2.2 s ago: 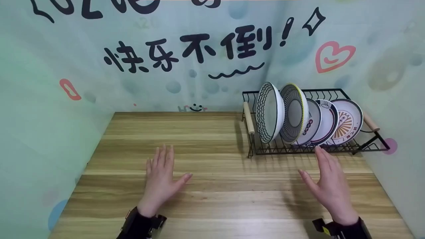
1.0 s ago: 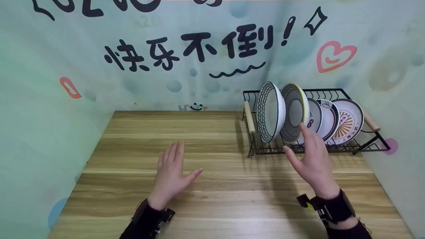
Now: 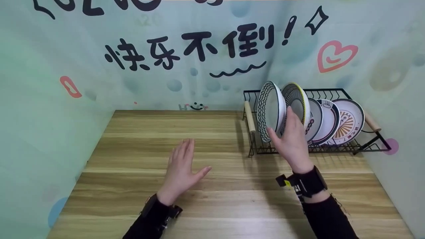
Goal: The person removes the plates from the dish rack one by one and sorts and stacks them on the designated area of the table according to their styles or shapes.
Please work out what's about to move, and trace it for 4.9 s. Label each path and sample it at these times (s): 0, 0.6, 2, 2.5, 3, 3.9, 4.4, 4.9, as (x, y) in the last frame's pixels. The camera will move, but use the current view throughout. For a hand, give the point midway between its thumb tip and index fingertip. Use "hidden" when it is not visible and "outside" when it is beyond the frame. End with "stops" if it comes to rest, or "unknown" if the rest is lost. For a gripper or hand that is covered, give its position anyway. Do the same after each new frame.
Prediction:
white plate with black wavy border: (271, 112) (271, 112) (271, 111) (272, 110) (273, 110) (278, 99) (267, 105) (257, 114)
left hand: (200, 148) (205, 148) (220, 146) (225, 143) (229, 139) (228, 123) (223, 120) (223, 118)
right hand: (278, 113) (278, 106) (283, 107) (287, 103) (292, 100) (305, 94) (296, 101) (287, 110)

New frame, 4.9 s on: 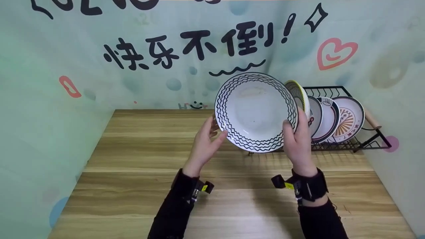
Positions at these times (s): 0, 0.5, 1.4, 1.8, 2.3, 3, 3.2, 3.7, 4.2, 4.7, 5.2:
white plate with black wavy border: (256, 112) (251, 119) (247, 123) (242, 126) (237, 132) (220, 139) (214, 140) (201, 140) (180, 136) (166, 135) (157, 136)
left hand: (222, 117) (223, 123) (216, 132) (211, 134) (207, 138) (192, 144) (186, 147) (175, 147) (159, 146) (148, 146) (139, 148)
right hand: (286, 108) (282, 113) (278, 113) (271, 116) (266, 122) (275, 128) (277, 131) (283, 136) (293, 135) (304, 126) (314, 119)

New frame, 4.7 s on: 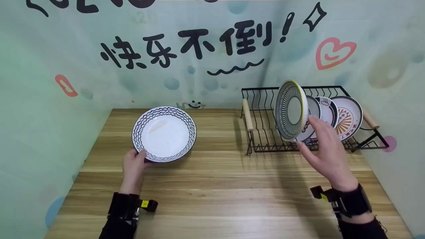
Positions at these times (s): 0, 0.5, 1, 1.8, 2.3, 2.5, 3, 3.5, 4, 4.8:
white plate with black wavy border: (164, 134) (155, 135) (148, 136) stops
left hand: (146, 146) (137, 147) (131, 149) (129, 149) (129, 149) (129, 150) (128, 152) (120, 152) (117, 152) (119, 149)
right hand: (302, 126) (312, 119) (314, 114) (317, 109) (315, 107) (313, 105) (312, 102) (311, 102) (309, 104) (303, 108)

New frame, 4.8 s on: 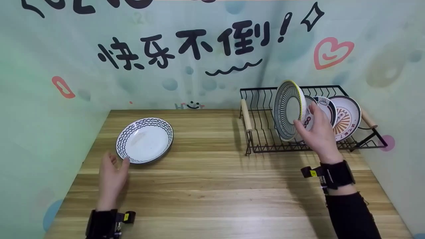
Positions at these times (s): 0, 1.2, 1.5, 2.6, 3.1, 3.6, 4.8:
left hand: (117, 151) (139, 146) (144, 146) (168, 144) (183, 143) (196, 139) (210, 134)
right hand: (302, 108) (295, 110) (295, 111) (298, 116) (300, 117) (304, 116) (314, 115)

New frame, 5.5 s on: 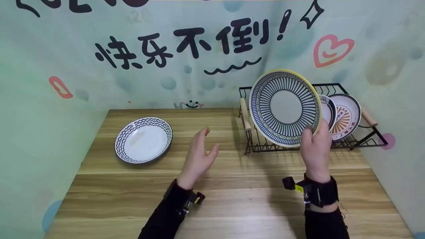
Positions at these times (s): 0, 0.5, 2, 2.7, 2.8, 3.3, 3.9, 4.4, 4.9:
yellow-rimmed plate with radial stripes: (286, 108) (275, 112) (246, 128) (246, 129) (245, 130) (243, 133) (240, 137) (236, 140) (225, 141)
left hand: (212, 131) (215, 129) (215, 125) (215, 129) (214, 129) (213, 132) (210, 138) (206, 141) (196, 142)
right hand: (310, 114) (300, 115) (273, 123) (273, 122) (273, 123) (269, 124) (264, 129) (263, 129) (269, 127)

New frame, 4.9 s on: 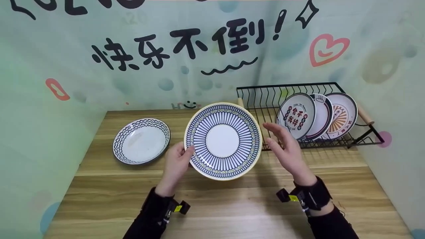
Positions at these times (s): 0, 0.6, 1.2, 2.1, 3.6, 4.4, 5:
yellow-rimmed plate with radial stripes: (222, 141) (208, 141) (188, 142) (164, 140) (139, 141) stops
left hand: (194, 143) (180, 144) (162, 148) (141, 150) (118, 151) stops
right hand: (266, 127) (274, 128) (286, 126) (300, 124) (319, 117) (318, 113) (318, 108)

